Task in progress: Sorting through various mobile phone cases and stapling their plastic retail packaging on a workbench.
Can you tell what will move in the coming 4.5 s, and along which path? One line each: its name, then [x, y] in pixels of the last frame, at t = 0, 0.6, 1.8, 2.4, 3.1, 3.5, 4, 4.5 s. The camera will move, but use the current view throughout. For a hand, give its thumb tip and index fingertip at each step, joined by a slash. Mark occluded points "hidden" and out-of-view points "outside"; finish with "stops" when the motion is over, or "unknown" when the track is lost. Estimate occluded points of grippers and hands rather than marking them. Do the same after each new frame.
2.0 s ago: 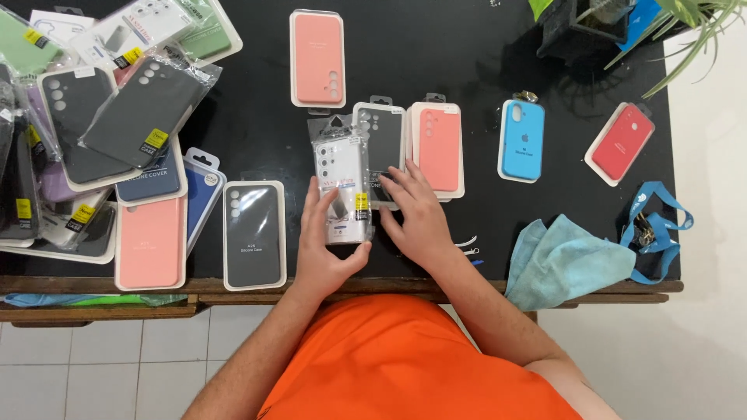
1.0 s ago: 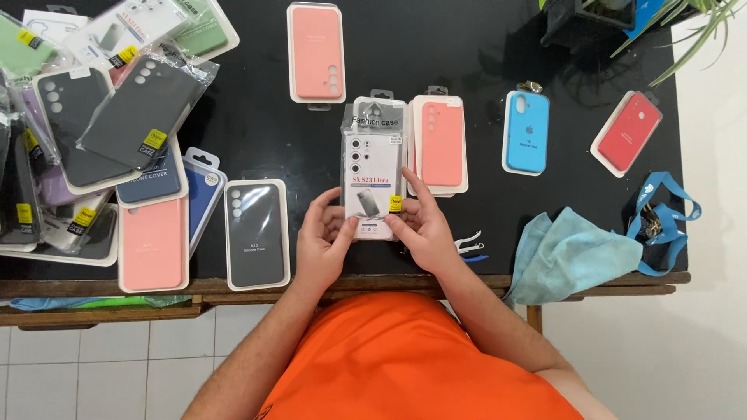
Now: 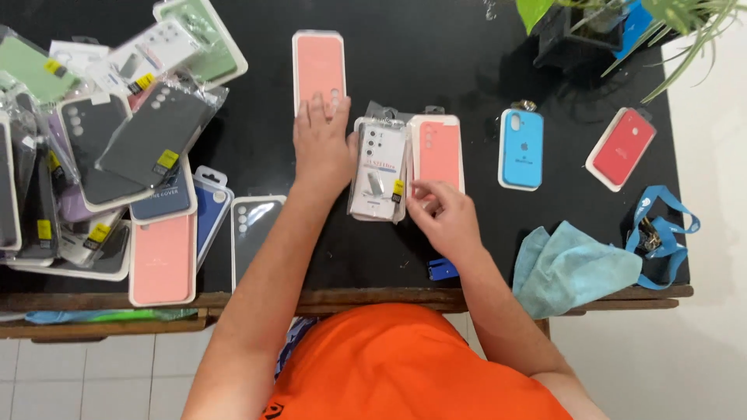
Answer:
clear phone case in plastic bag: [381, 169] [378, 169] [487, 175] [450, 182] [362, 217] [353, 214] [358, 218] [365, 221]
salmon pink packaged phone case: [319, 75] [314, 101] [315, 140] [317, 165] stops
coral packaged phone case with white sticker: [438, 155] [438, 155] [438, 155] [438, 155] [441, 161] [466, 155] [497, 156] [443, 172]
left hand: [356, 136]/[345, 101] [298, 146]/[289, 99] [336, 161]/[344, 120] [369, 228]/[365, 180] [361, 233]/[362, 213] [352, 229]/[352, 212] [355, 232]/[357, 216] [363, 235]/[365, 221]
right hand: [407, 201]/[413, 186] [373, 225]/[374, 189] [469, 220]/[487, 203] [435, 231]/[451, 213] [427, 203]/[459, 143] [460, 195]/[488, 145] [482, 191]/[516, 154] [415, 211]/[443, 179]

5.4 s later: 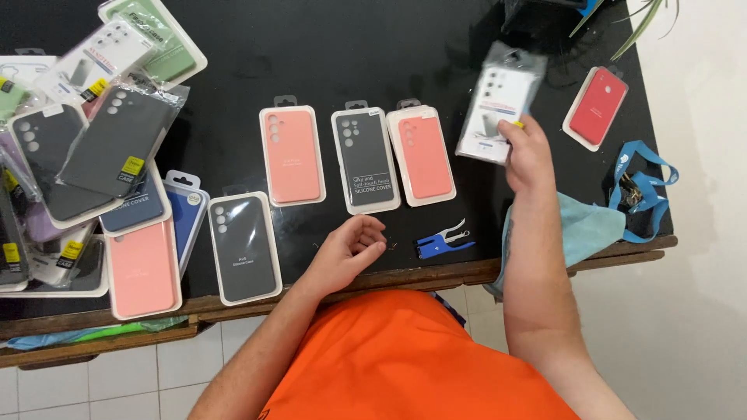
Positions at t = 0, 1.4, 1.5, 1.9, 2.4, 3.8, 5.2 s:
clear phone case in plastic bag: [500, 107] [468, 146] stops
green packaged silicone case: [161, 42] [161, 42] [161, 42] [134, 32] [221, 47] [320, 234] [320, 233]
black A25 packaged silicone case: [244, 249] [244, 249] [244, 249] [226, 229] [217, 225] [226, 227] [226, 227]
left hand: [383, 247]/[383, 227] [348, 260]/[333, 234] [331, 255]/[312, 225] [303, 262]/[293, 216] [284, 247]/[288, 217] [307, 243]/[316, 230] [302, 241]/[295, 201]
right hand: [497, 119]/[500, 110] [356, 224]/[354, 212] [316, 204]/[312, 187] [213, 96]/[184, 65] [223, 89]/[244, 36] [346, 242]/[348, 222] [357, 227]/[346, 222]

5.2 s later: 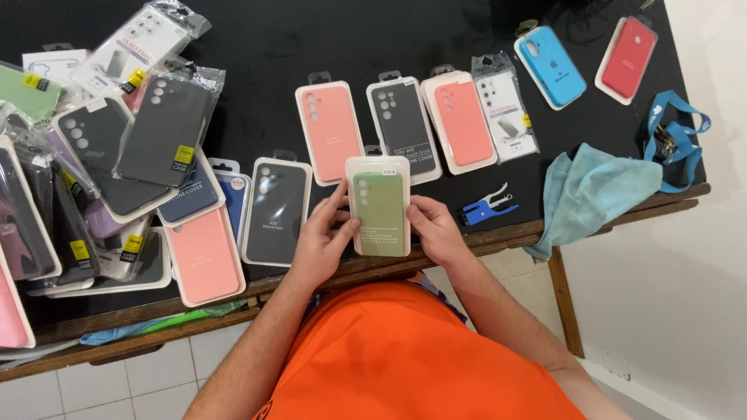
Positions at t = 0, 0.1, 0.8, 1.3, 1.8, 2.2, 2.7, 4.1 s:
green packaged silicone case: [379, 208] [378, 207] [379, 208] [375, 205] [375, 205] [377, 208] [350, 135] [327, 128]
black A25 packaged silicone case: [275, 211] [275, 211] [275, 211] [275, 211] [275, 211] [275, 211] [275, 211] [292, 221]
left hand: [352, 219]/[340, 180] [353, 218]/[341, 179] [358, 221]/[350, 188] [356, 219]/[347, 188] [355, 218]/[346, 187] [356, 219]/[346, 187] [350, 222]/[317, 184] [315, 223]/[299, 190]
right hand: [405, 200]/[391, 198] [405, 201]/[391, 198] [404, 199]/[389, 196] [391, 217]/[387, 200] [392, 218]/[387, 198] [394, 220]/[402, 178] [370, 151]/[383, 108] [341, 219]/[344, 217]

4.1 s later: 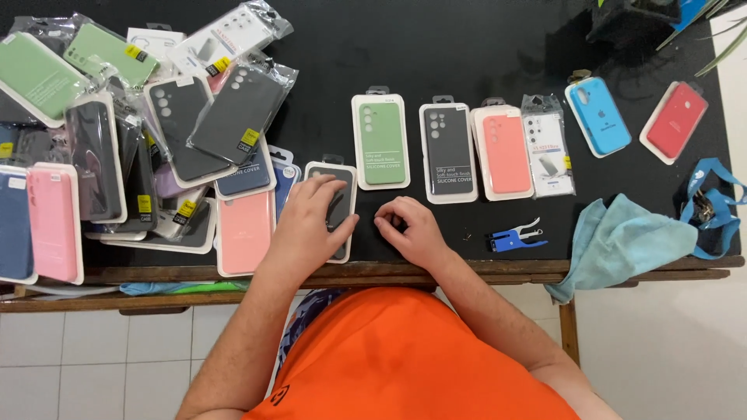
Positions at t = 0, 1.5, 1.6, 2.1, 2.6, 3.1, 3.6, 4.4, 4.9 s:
clear phone case in plastic bag: [228, 41] [228, 41] [228, 41] [237, 44] outside [350, 165] [450, 212] [478, 181] [451, 142]
left hand: [352, 218]/[344, 184] [260, 207]/[248, 171] [262, 195]/[251, 154] [261, 169]/[256, 126] [213, 122]/[209, 90] [327, 164]/[327, 150] [428, 204]/[423, 204] [470, 194]/[444, 154] [464, 201]/[449, 164]
right hand: [376, 219]/[378, 218] [296, 164]/[300, 153] [289, 143]/[295, 129] [262, 24]/[302, 21] outside [398, 115]/[399, 113] [479, 186]/[475, 157] [491, 193]/[503, 141] [461, 175]/[461, 150]

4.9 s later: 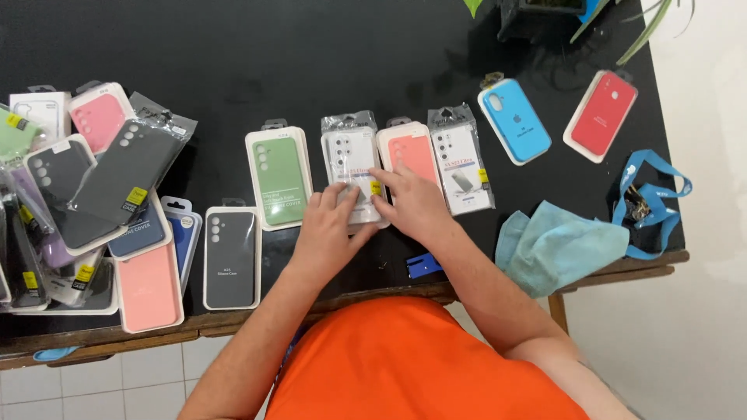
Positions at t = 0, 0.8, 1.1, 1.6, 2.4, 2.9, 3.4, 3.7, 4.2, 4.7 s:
bright pink packaged silicone case: [102, 117] [102, 117] [102, 117] [102, 117] [131, 129] [171, 123] [122, 107] outside outside outside
black phone case in plastic bag: [132, 167] [132, 167] [132, 167] [134, 166] [213, 166] stops
left hand: [376, 228]/[356, 191] [296, 270]/[276, 229] [197, 265]/[171, 229] [117, 247]/[81, 200] [94, 233]/[71, 190] [105, 241]/[89, 198] [78, 223]/[60, 178] [47, 162]/outside outside outside
right hand: [372, 200]/[371, 174] [298, 253]/[292, 219] [187, 218]/[178, 189] [119, 164]/[114, 139] [77, 125]/[81, 89] [133, 88]/[164, 69] [117, 105]/[102, 51] outside [57, 63]/[65, 64] [56, 71]/[58, 59]

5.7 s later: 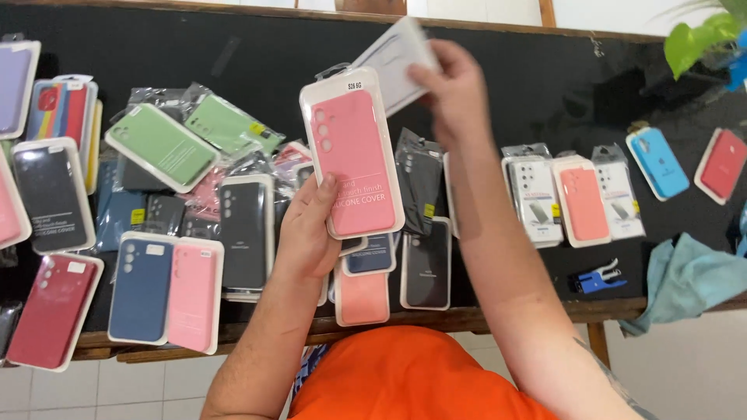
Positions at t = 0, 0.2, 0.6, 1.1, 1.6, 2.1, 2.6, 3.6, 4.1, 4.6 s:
bright pink packaged silicone case: [351, 155] [407, 163] [539, 226] [578, 245] [563, 243] [526, 228] [503, 223] [488, 226] [509, 224] [556, 228]
white magnetic phone case box: [391, 70] [557, 138] [646, 279] [722, 277] [698, 264] [722, 238] outside [697, 202] outside outside
left hand: [331, 178]/[346, 158] [392, 184]/[402, 174] [541, 264]/[527, 237] [602, 280]/[579, 258] [598, 275]/[570, 251] [536, 242]/[523, 233] [513, 233]/[499, 227] [492, 235]/[485, 230] [506, 241]/[497, 224] [536, 241]/[539, 224]
right hand: [412, 73]/[426, 46] [572, 121]/[593, 98] [606, 248]/[626, 218] [635, 234]/[645, 208] [641, 212]/[618, 193] [662, 190]/[659, 170] [660, 190]/[654, 176] [576, 142]/[568, 132] [579, 184]/[562, 160] [579, 227]/[594, 171]

